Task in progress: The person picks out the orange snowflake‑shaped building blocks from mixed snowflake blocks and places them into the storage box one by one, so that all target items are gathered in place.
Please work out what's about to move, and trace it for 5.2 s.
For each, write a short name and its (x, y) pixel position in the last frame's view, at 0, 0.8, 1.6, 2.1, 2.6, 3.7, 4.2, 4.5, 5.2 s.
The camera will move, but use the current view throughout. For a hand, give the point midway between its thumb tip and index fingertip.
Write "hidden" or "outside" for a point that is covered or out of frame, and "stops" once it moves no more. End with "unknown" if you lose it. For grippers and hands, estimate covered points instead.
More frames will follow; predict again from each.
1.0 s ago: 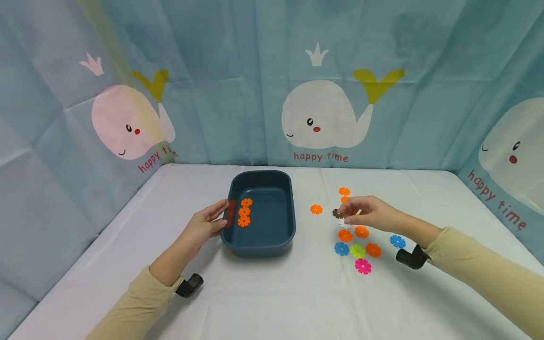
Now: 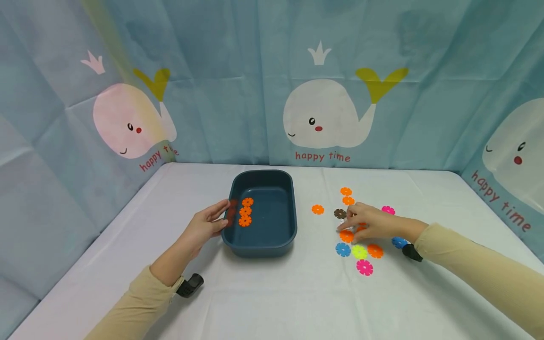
orange snowflake block: (347, 236) (347, 235) (351, 235) (352, 228) (346, 223) (318, 212) (294, 207) (280, 210) (254, 230)
right hand: (341, 239) (341, 239) (346, 234) (344, 226) (340, 221) (311, 208) (287, 204) (274, 207) (247, 229)

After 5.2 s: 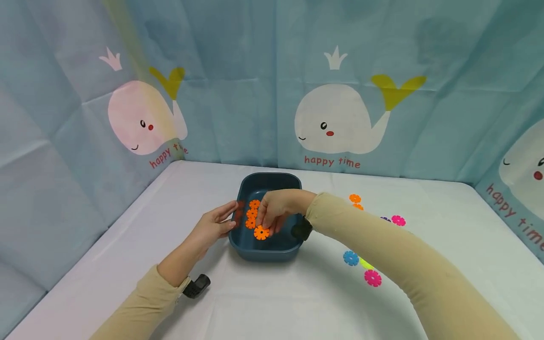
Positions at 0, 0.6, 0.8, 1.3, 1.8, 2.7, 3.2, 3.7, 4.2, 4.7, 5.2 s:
orange snowflake block: (262, 232) (253, 238) stops
right hand: (255, 231) (249, 235) (247, 235) (247, 228) (251, 216) (281, 211) (298, 214) (322, 219) (351, 226) (367, 247) (379, 265)

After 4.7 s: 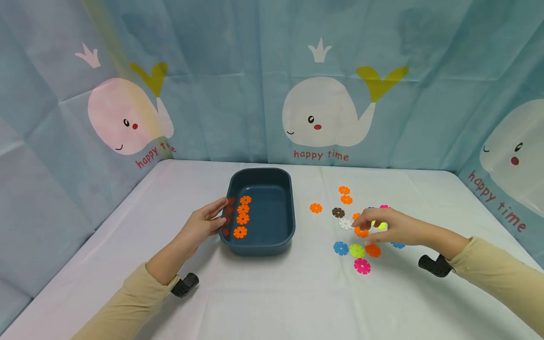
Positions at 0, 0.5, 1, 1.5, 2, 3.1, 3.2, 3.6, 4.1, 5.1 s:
orange snowflake block: (373, 250) (373, 250) (372, 249) (373, 249) (375, 248) (369, 240) (367, 238) (361, 230) (354, 222) (324, 208)
right hand: (355, 238) (368, 255) (368, 256) (368, 256) (371, 255) (364, 242) (362, 239) (355, 227) (349, 220) (319, 205)

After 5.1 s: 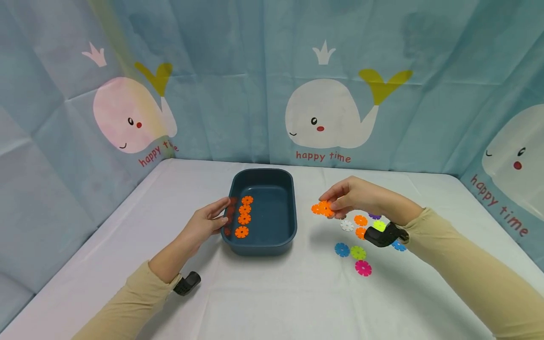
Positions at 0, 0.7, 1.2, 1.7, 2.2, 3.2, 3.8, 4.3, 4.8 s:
orange snowflake block: (326, 209) (306, 196) (287, 191) (269, 186) (260, 184) (260, 198) stops
right hand: (321, 206) (302, 194) (283, 188) (266, 185) (256, 184) (256, 196) (257, 192) (258, 191) (269, 189)

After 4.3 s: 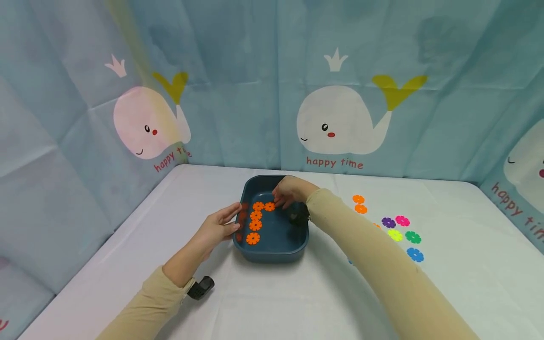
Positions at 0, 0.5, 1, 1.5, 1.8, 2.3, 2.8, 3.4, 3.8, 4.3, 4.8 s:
right hand: (269, 197) (280, 194) (304, 200) (331, 214) (345, 218) (365, 236) (374, 244) stops

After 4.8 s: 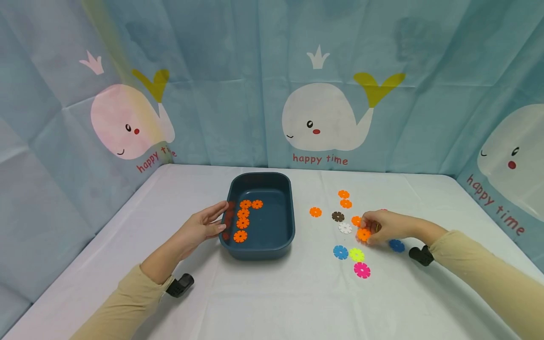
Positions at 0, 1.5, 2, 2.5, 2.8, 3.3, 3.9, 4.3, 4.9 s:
orange snowflake block: (364, 234) (329, 207) (313, 202) (295, 201) (280, 203) (263, 211) (257, 213) stops
right hand: (362, 239) (327, 213) (310, 206) (292, 205) (278, 207) (260, 214) (252, 214) (250, 215) (251, 206)

